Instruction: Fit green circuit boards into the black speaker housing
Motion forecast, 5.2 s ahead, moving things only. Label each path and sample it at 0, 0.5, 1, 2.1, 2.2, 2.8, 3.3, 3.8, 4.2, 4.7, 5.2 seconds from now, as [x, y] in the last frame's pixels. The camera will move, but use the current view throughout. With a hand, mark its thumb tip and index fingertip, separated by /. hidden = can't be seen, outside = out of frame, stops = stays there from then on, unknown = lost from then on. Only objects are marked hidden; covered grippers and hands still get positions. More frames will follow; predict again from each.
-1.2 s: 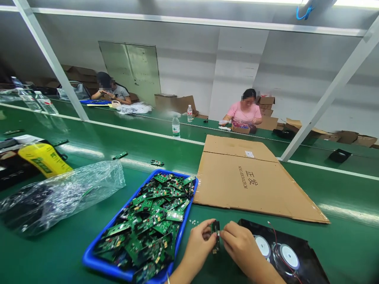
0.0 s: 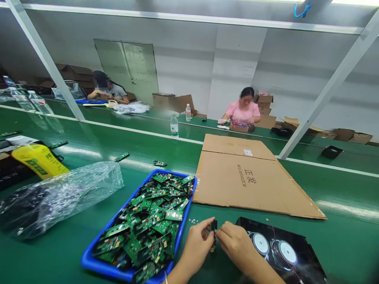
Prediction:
black speaker housing: [276, 251] [268, 246] [274, 245] [274, 245] [274, 245] [274, 245] [274, 245] [274, 245] [272, 247] [269, 245] [271, 244]
green circuit board: [213, 234] [233, 260] [260, 246] [254, 230] [254, 231] [254, 228] [257, 231] [259, 231] [246, 217] [246, 217] [249, 221]
left hand: [212, 234]/[214, 219] [233, 254]/[226, 239] [267, 247]/[250, 237] unknown
right hand: [218, 231]/[218, 244] [287, 248]/[278, 244] [277, 247]/[271, 241] [267, 238]/[260, 241] [268, 239]/[259, 241] [269, 239]/[260, 243] [268, 240]/[261, 244] [264, 237]/[257, 238] [273, 225]/[269, 215] [272, 227]/[265, 218] [263, 241]/[258, 245]

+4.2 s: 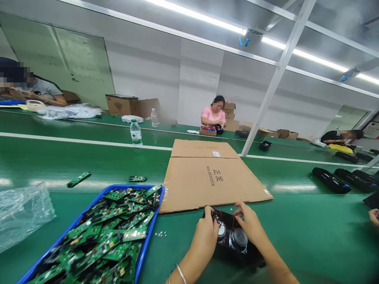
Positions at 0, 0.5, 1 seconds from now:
right hand: [237, 216]/[233, 208] [235, 219]/[230, 212] [228, 233]/[224, 238]

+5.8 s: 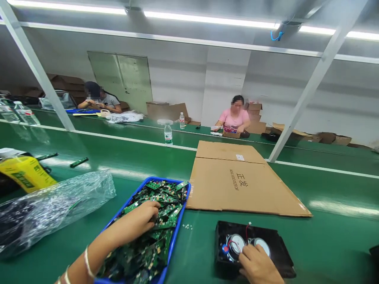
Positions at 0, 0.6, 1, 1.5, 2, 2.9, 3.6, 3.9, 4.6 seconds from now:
green circuit board: hidden [218, 223] [222, 235] [225, 248] [230, 243] [240, 249] [239, 249] [238, 248] [243, 250]
left hand: [150, 222]/[156, 225] [220, 230]/[220, 221] [222, 238]/[228, 230] [222, 249]/[232, 236] [225, 245]/[237, 240] [230, 249]/[246, 249] [230, 249]/[240, 255] unknown

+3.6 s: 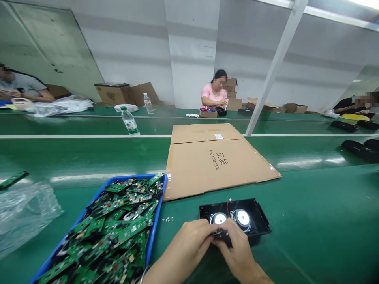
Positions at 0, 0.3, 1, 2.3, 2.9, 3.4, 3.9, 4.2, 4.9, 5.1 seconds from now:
green circuit board: [219, 233] [218, 233] [224, 229] [214, 221] [214, 219] [213, 221] [211, 216] [212, 215] [216, 218] [216, 217]
right hand: [217, 233]/[216, 235] [216, 235]/[215, 237] [232, 222]/[227, 229] [224, 215]/[224, 225] [224, 219]/[220, 213] [232, 205]/[226, 199] [232, 213]/[232, 213] [227, 220]/[221, 221] [226, 217]/[224, 227] [228, 217]/[223, 224]

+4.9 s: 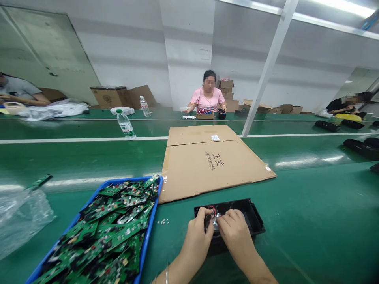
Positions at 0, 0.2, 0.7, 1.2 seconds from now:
right hand: [220, 217]/[218, 227] [221, 217]/[217, 225] [222, 217]/[213, 211] [221, 220]/[213, 214]

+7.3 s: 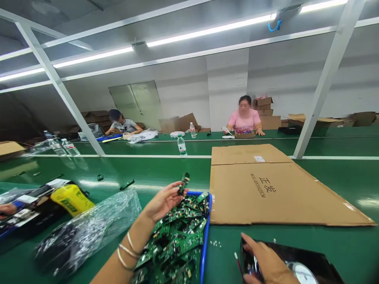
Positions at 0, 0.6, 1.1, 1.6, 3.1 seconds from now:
green circuit board: [184, 184] [232, 243] [234, 253] [232, 257] [240, 268]
left hand: [178, 191]/[182, 185] [229, 250]/[220, 221] [246, 276]/[234, 253] [238, 264]/[233, 247] [246, 281]/[234, 254]

